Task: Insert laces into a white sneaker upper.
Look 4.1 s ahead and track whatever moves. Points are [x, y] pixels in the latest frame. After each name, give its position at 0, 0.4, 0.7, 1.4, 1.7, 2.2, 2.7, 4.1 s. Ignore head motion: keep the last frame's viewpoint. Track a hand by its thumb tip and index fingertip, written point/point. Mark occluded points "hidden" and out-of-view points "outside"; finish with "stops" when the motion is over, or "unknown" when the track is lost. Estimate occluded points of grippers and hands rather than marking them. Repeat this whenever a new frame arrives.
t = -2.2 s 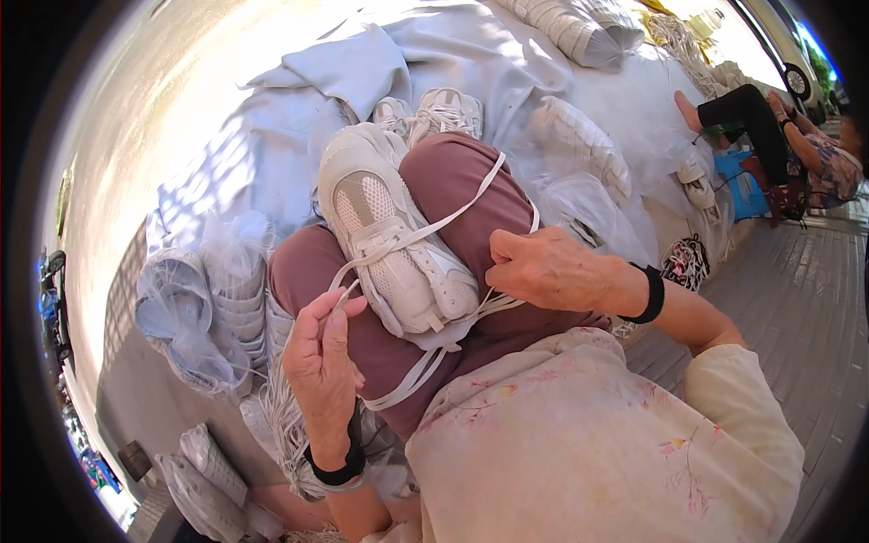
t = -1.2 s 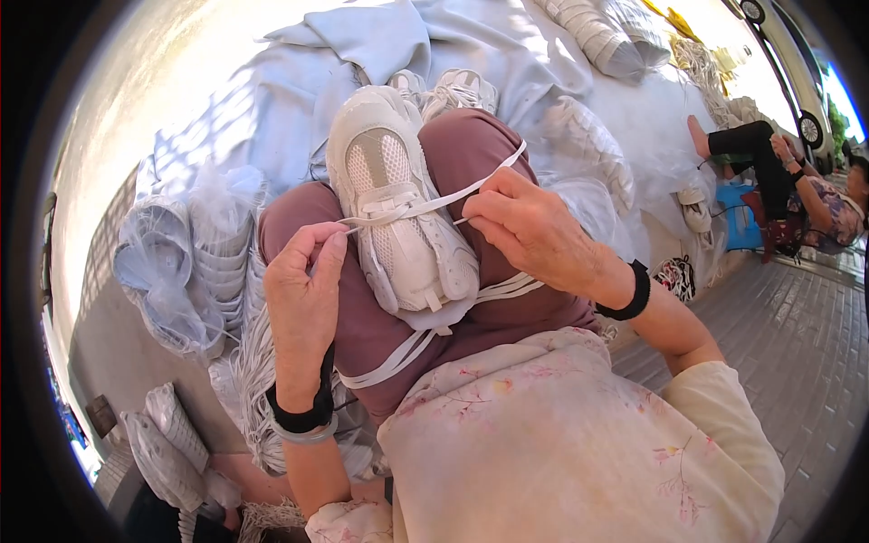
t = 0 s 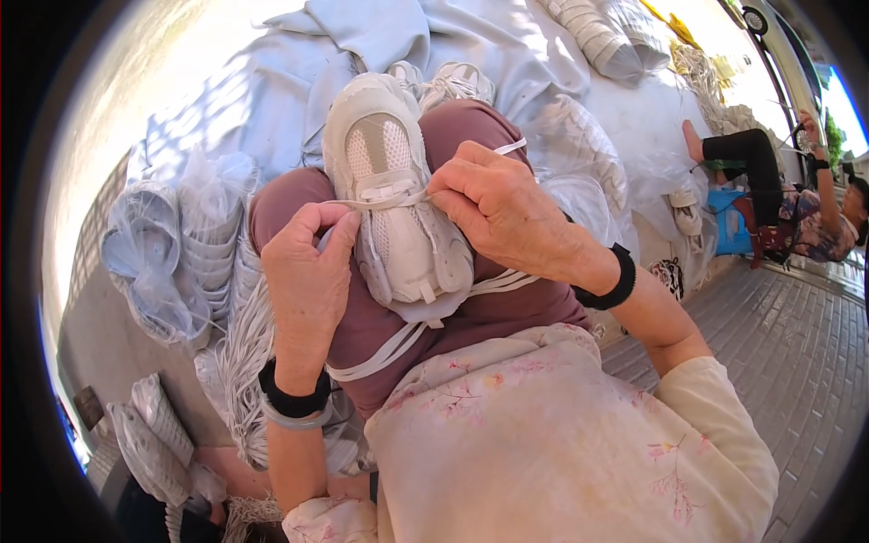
white sneaker upper: [394, 197] [387, 196] [390, 192] [390, 193] [388, 189] [392, 168] [384, 151] [378, 152]
white shoelace: [394, 200] [390, 200] [393, 186] [382, 186] [384, 178] [383, 180] [476, 147] [466, 158]
left hand: [350, 220]/[342, 216] [365, 258]/[348, 208] [340, 245]/[341, 203] [378, 244]/[351, 199] [406, 244]/[360, 195] [408, 252]/[358, 196] [396, 235]/[357, 197] [388, 243]/[356, 204]
right hand: [443, 196]/[441, 193] [433, 255]/[433, 194] [457, 208]/[431, 177] [436, 219]/[431, 201] [437, 203]/[439, 193] [430, 212]/[434, 203] [389, 199]/[390, 184] [379, 238]/[368, 219]

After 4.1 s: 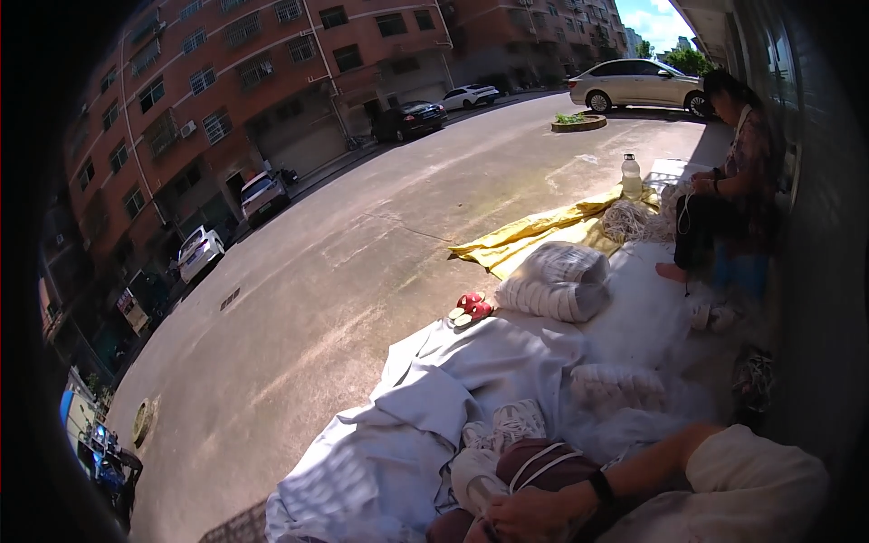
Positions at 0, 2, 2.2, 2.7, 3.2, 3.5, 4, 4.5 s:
white sneaker upper: [481, 491] [495, 498] stops
white shoelace: [530, 468] [548, 520] [564, 520] [544, 541] [538, 516] [537, 513] [532, 523] [540, 513]
left hand: [508, 527]/[483, 518] [640, 529]/[639, 528] [684, 520]/[684, 514] [523, 514]/[544, 506] [589, 520]/[602, 531] [528, 527]/[531, 531] [492, 517]/[485, 516] [492, 516]/[499, 520]
right hand: [506, 529]/[495, 523] [547, 502]/[550, 525] [530, 518]/[532, 534] outside [539, 525]/[550, 537] [541, 520]/[551, 530] [536, 534]/outside [557, 513]/[569, 524]

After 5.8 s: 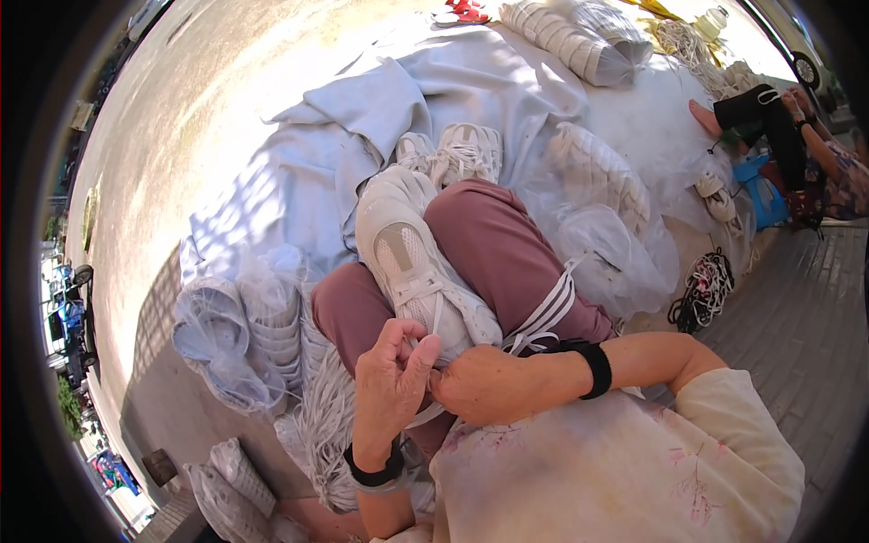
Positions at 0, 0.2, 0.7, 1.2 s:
white shoelace: [434, 312] [434, 316] [423, 338] [470, 336]
left hand: [433, 335]/[421, 337] [439, 347]/[419, 345] [421, 358]/[426, 379] [476, 419]/[485, 436]
right hand: [462, 404]/[460, 390] [465, 411]/[459, 398] [470, 434]/[465, 421] [466, 303]/[450, 327]

